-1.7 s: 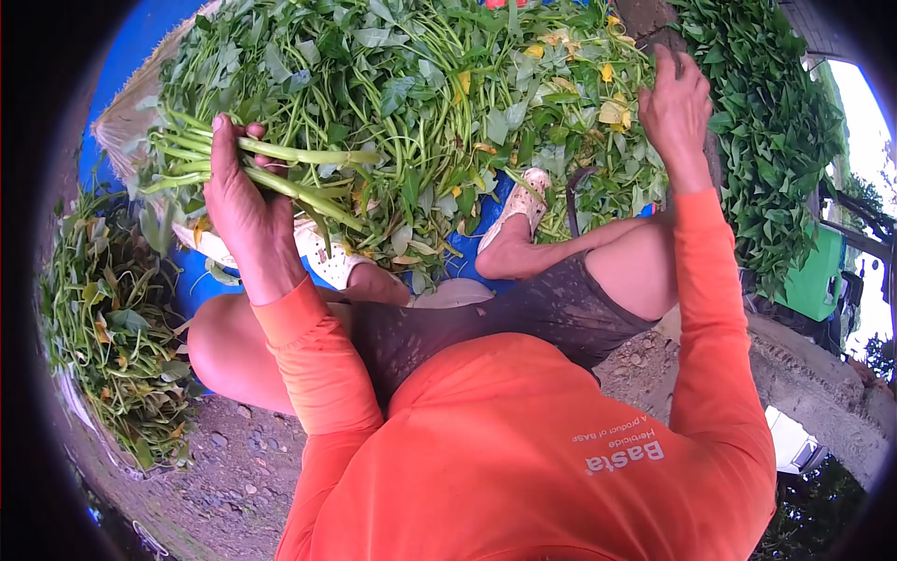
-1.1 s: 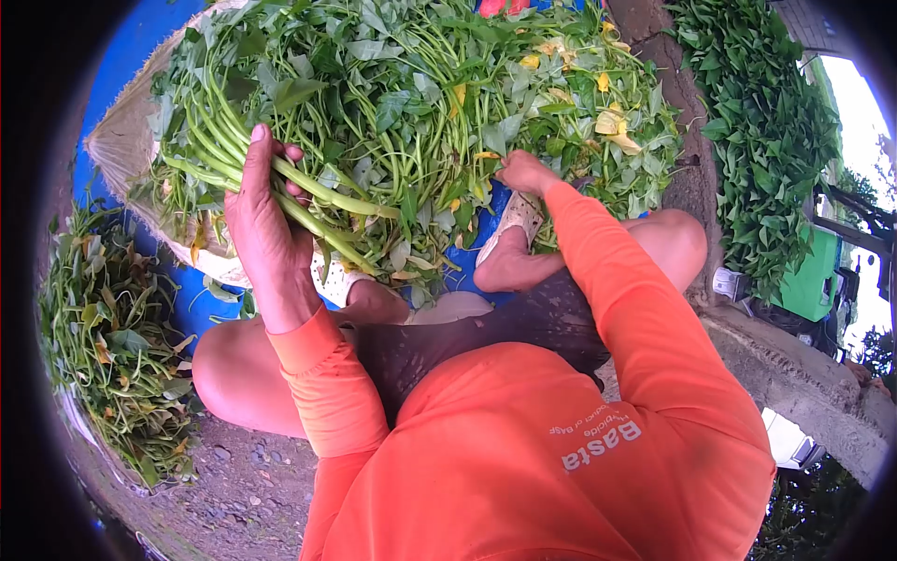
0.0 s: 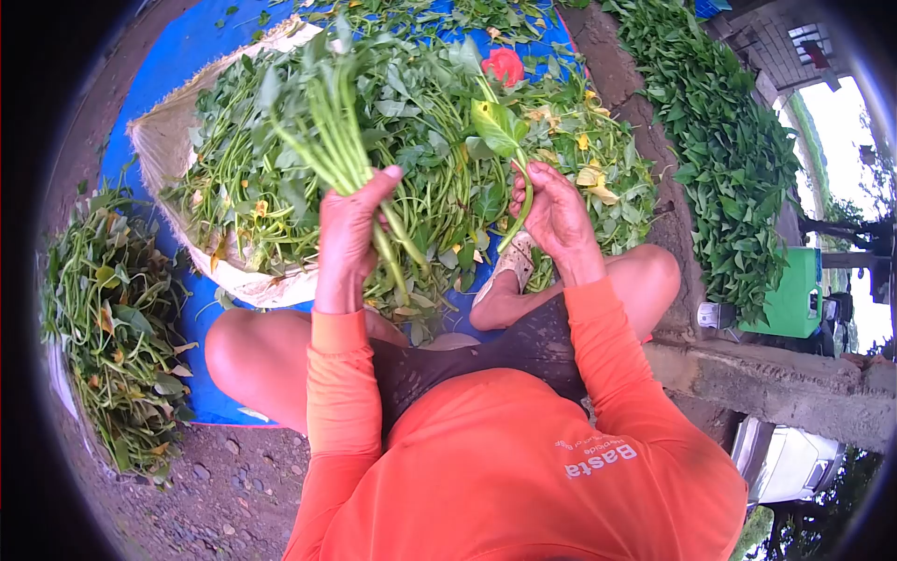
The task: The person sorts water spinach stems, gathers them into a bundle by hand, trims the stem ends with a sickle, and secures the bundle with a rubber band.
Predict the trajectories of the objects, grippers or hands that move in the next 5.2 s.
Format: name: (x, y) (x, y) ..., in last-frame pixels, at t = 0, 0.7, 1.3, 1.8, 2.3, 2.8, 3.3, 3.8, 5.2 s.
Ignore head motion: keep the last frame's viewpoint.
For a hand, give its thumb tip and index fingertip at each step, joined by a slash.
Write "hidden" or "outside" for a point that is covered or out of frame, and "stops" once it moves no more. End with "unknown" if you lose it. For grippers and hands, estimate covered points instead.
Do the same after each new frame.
bundle of water spinach: (341, 157) (382, 166) (418, 155) (427, 166) (399, 145) (431, 163) (466, 208) (423, 173) (407, 147)
water spinach stem with yellowed leaf: (516, 151) (506, 184) hidden hidden hidden hidden hidden hidden hidden
water spinach stem: hidden hidden hidden (467, 146) (520, 123) hidden hidden hidden hidden
left hand: (393, 169)/(379, 177) (411, 168)/(410, 169) (455, 184)/(446, 180) (468, 210)/(463, 208) (439, 187)/(434, 190) (455, 203)/(452, 208) (463, 240)/(461, 218) (443, 205)/(428, 223) (430, 201)/(424, 219)
right hand: (534, 166)/(522, 162) (512, 191)/(499, 189) (524, 166)/(527, 156) (476, 155)/(475, 149) (504, 157)/(514, 141) (467, 183)/(460, 163) (488, 195)/(476, 188) (455, 147)/(428, 120) (487, 142)/(488, 139)

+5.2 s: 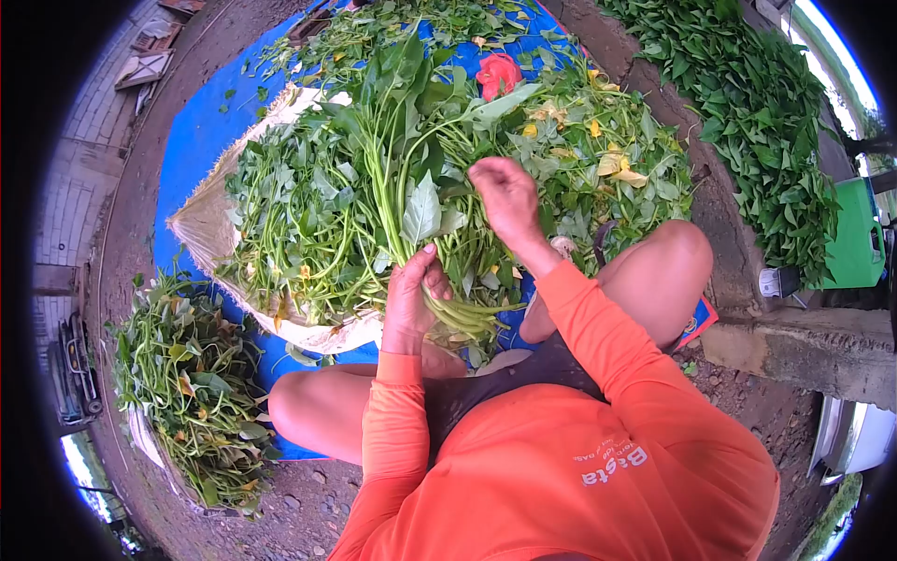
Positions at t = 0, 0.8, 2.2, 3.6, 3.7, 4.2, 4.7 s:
bundle of water spinach: (392, 203) (410, 200) (419, 212) (333, 222) (335, 224) (366, 234) (338, 244)
water spinach stem: hidden hidden hidden (456, 135) (461, 127) (382, 227) hidden
left hand: (427, 247)/(427, 264) (444, 249)/(441, 262) (449, 252)/(447, 263) (367, 234)/(375, 247) (369, 233)/(377, 246) (381, 240)/(413, 244) (376, 241)/(379, 246)
right hand: (468, 173)/(473, 166) (496, 128)/(483, 120) (501, 129)/(497, 128) (473, 166)/(477, 162) (479, 159)/(481, 155) (417, 252)/(418, 241) (484, 270)/(486, 264)

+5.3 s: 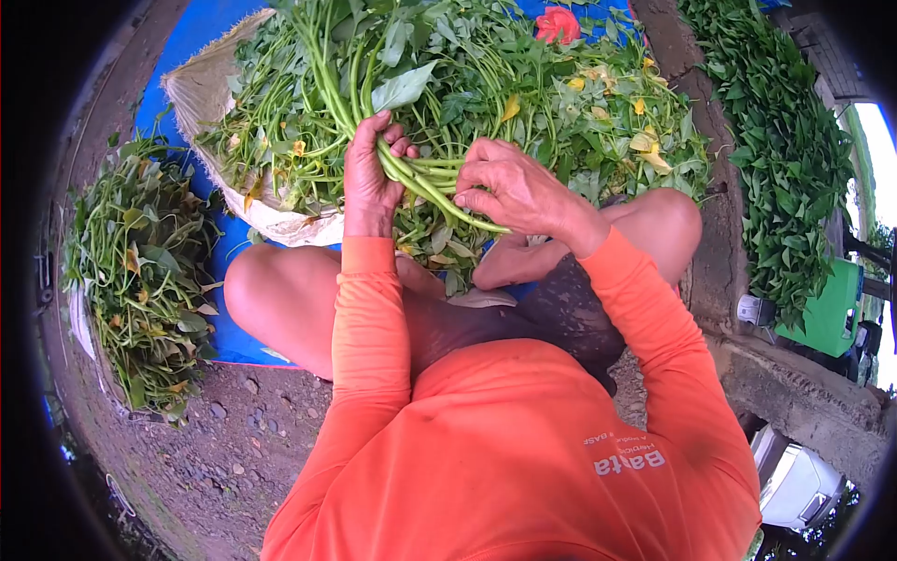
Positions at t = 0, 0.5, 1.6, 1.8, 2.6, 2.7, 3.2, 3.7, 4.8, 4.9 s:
bundle of water spinach: (348, 109) (188, 166) (245, 111) (247, 120) (320, 110) (330, 115) (371, 156) (391, 148) (393, 102) (393, 111)
water spinach stem: hidden hidden (533, 32) (505, 38) (494, 12) (473, 9) (399, 174) hidden hidden hidden
left hand: (384, 111)/(381, 124) (216, 158)/(219, 170) (278, 108)/(279, 120) (282, 111)/(280, 126) (353, 117)/(355, 123) (369, 121)/(371, 128) (394, 168)/(403, 177) (412, 170)/(415, 176) (413, 117)/(420, 141) (418, 125)/(421, 147)
right hand: (473, 193)/(462, 187) (479, 131)/(528, 121) (529, 66)/(552, 36) (511, 60)/(538, 48) (517, 83)/(515, 71) (503, 88)/(507, 73) (444, 213)/(446, 210) (445, 221)/(447, 219) (442, 67)/(441, 70) (431, 69)/(434, 76)

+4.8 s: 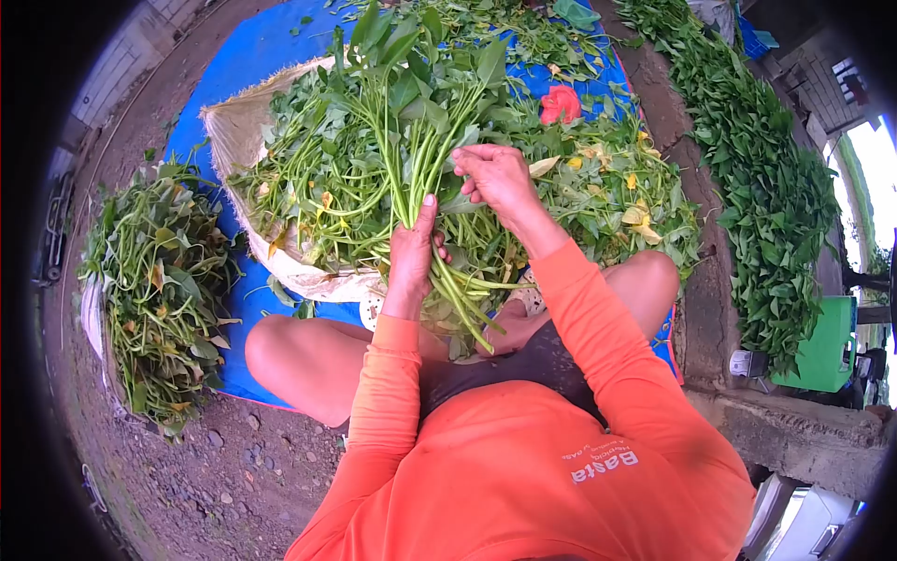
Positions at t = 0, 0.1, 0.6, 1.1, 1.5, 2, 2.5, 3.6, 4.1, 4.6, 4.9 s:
bundle of water spinach: (413, 182) (414, 190) (362, 219) (362, 216) (367, 212) (373, 217) (381, 224) (366, 213) (342, 209) (366, 210) (343, 213)
water spinach stem: hidden hidden hidden (449, 168) (444, 169) (461, 119) (397, 227) hidden hidden hidden hidden
left hand: (430, 197)/(434, 217) (433, 204)/(435, 223) (386, 229)/(391, 256) (379, 217)/(393, 240) (385, 215)/(399, 234) (390, 219)/(401, 237) (391, 227)/(414, 243) (397, 209)/(397, 215) (370, 204)/(372, 214) (396, 209)/(392, 221) (369, 206)/(367, 216)
right hand: (455, 155)/(454, 157) (446, 155)/(448, 161) (382, 183)/(376, 176) (476, 193)/(479, 196) (455, 211)/(465, 208) (492, 175)/(491, 166) (445, 266)/(448, 260) (463, 268)/(464, 263) (487, 296)/(498, 290) (431, 231)/(425, 238) (516, 211)/(506, 213)

